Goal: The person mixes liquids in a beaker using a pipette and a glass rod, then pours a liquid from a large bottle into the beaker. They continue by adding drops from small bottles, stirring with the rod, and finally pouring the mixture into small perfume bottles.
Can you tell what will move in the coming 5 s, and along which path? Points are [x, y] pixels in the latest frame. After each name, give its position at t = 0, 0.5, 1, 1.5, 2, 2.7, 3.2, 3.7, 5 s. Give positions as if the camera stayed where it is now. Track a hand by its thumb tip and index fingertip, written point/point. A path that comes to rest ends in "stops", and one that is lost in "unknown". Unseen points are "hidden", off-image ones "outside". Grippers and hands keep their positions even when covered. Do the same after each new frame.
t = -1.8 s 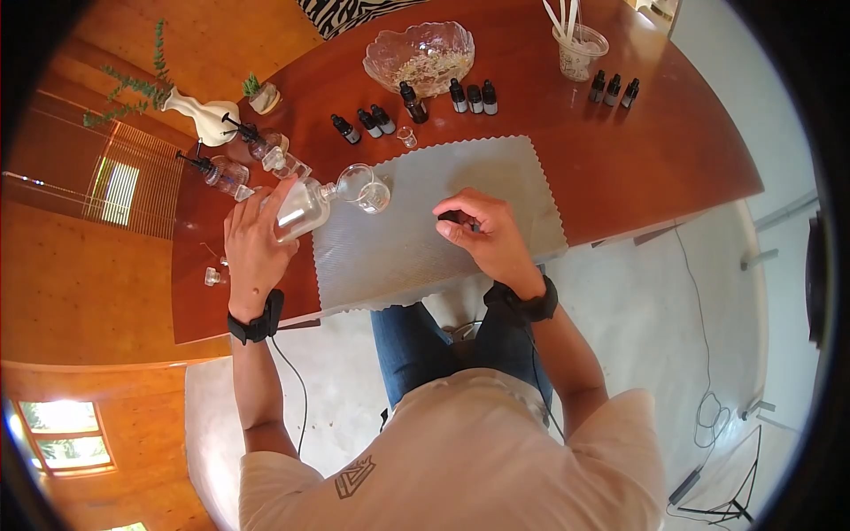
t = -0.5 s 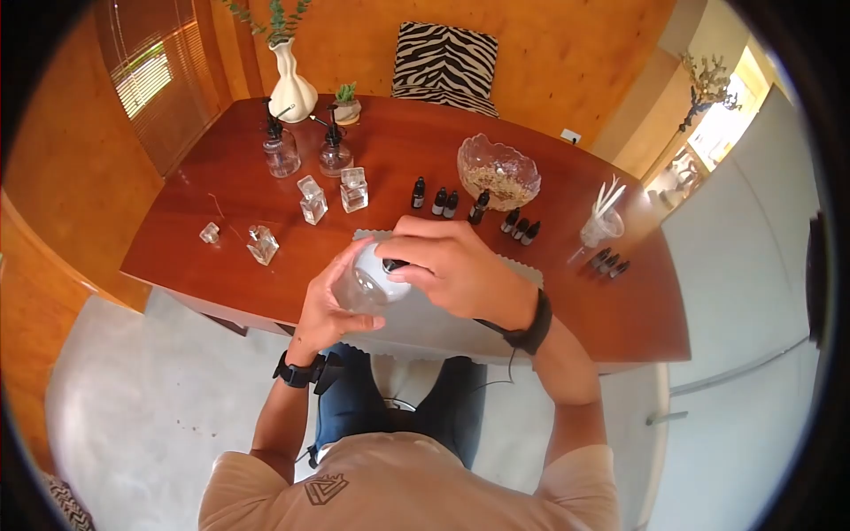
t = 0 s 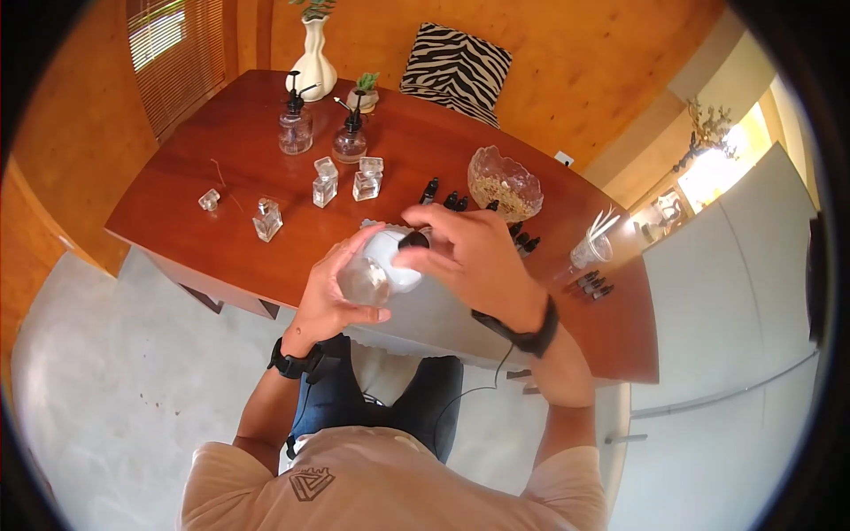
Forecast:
large clear bottle with white label: [380, 265] [377, 265] [395, 210] [440, 147] stops
black screw cap: [413, 243] [411, 239] [421, 174] [456, 114] [451, 125] stops
left hand: [387, 317]/[380, 229] [385, 314]/[378, 227] [402, 248]/[376, 166] [364, 257]/[351, 210] [363, 265]/[364, 231] [361, 260]/[364, 247] [369, 263]/[372, 251] stops
right hand: [407, 259]/[414, 233] [408, 258]/[415, 236] [416, 181]/[415, 173] [449, 117]/[453, 116] [480, 120]/[478, 107] [505, 303]/[500, 302] [502, 307]/[499, 303] [501, 306]/[500, 305] [504, 344]/[496, 342]

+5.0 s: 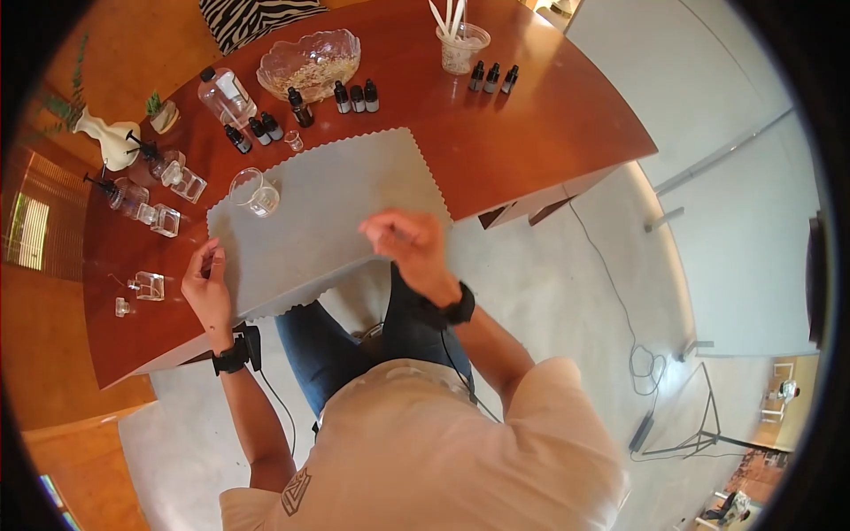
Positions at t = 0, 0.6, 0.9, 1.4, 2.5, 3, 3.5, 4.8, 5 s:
flat black handheld device: hidden [497, 218] [491, 210] [456, 299] [488, 221] hidden hidden hidden hidden
left hand: [219, 251]/[216, 241] [221, 252]/[218, 240] [220, 253]/[217, 241] [255, 303]/[250, 286] [284, 305]/[281, 286] [276, 298]/[274, 279] [242, 296]/[240, 276] [196, 215]/[201, 204] [194, 218]/[192, 203]
right hand: [370, 230]/[366, 232] [509, 227]/[499, 227] [506, 198]/[498, 199] [486, 303]/[476, 297] [511, 218]/[507, 213] [496, 199]/[497, 195] [526, 225]/[524, 217] [301, 170]/[301, 180] [302, 171]/[302, 179]

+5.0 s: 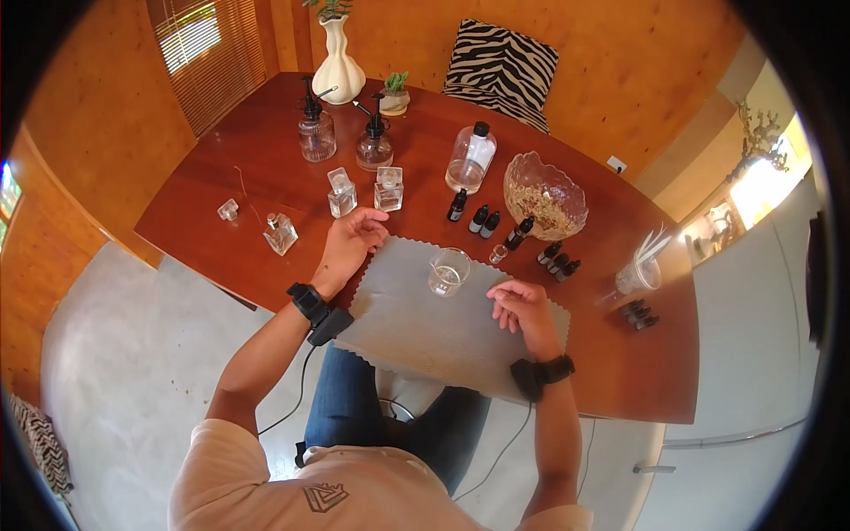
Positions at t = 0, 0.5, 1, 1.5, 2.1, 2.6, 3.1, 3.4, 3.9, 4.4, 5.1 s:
left hand: [381, 233]/[387, 218] [386, 225]/[365, 186] [388, 206]/[389, 197] [387, 208]/[390, 193] [382, 223]/[367, 187] [364, 238]/[360, 204] [397, 261]/[412, 249] [392, 261]/[406, 248] [388, 259]/[402, 243] [390, 256]/[400, 249] [394, 254]/[403, 249]
right hand: [499, 294]/[491, 298] [473, 207]/[467, 208] [393, 181]/[386, 167] [408, 176]/[411, 153] [658, 273]/[652, 259] [658, 285]/[653, 273] [489, 128]/[494, 115] [481, 126]/[487, 113] [390, 183]/[386, 161] [617, 204]/[612, 190] [656, 253]/[656, 255]

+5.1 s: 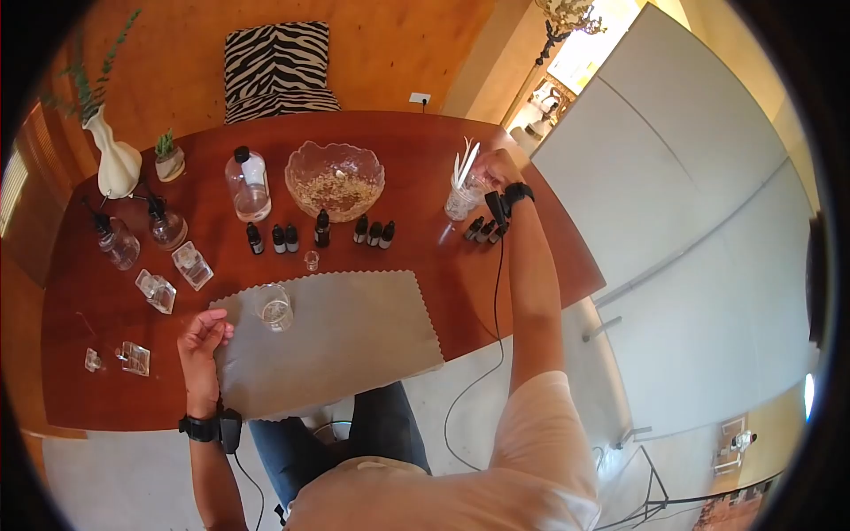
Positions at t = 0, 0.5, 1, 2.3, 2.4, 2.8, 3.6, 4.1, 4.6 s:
glass stirring rod: hidden [334, 231] [278, 287] [286, 282] [284, 289] stops
left hand: [219, 323]/[224, 313] [232, 331]/[221, 294] [284, 335]/[278, 286] stops
right hand: [474, 167]/[475, 169] [354, 206]/[350, 206] [277, 284]/[279, 285] [286, 282]/[286, 279] [285, 295]/[286, 293] [280, 283]/[283, 284] [278, 291]/[278, 293] [282, 299]/[282, 300] [284, 288]/[290, 289]

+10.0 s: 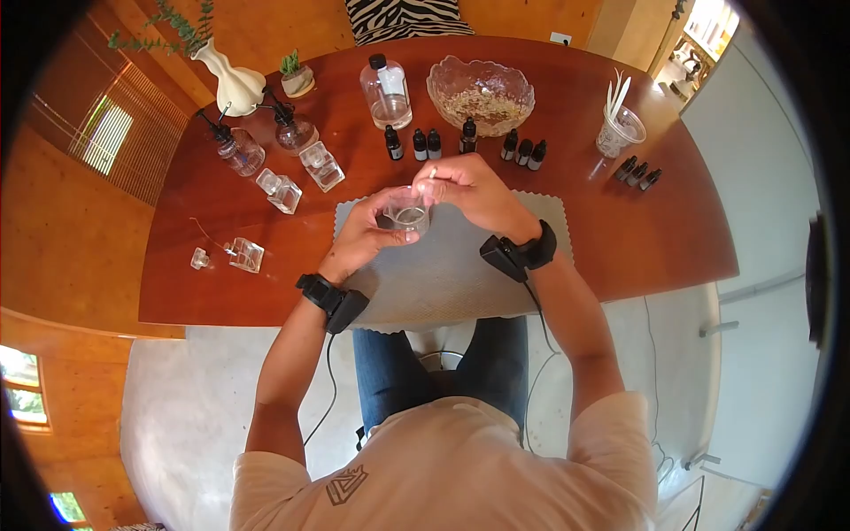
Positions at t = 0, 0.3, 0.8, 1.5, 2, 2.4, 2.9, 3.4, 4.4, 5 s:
right hand: [422, 191]/[419, 193] [425, 178]/[417, 181] [350, 99]/[341, 95] [354, 120]/[359, 119] [350, 131]/[352, 120] [340, 102]/[346, 101] [397, 180]/[396, 182] [414, 170]/[422, 177] [416, 182]/[418, 189] [418, 178]/[423, 186]

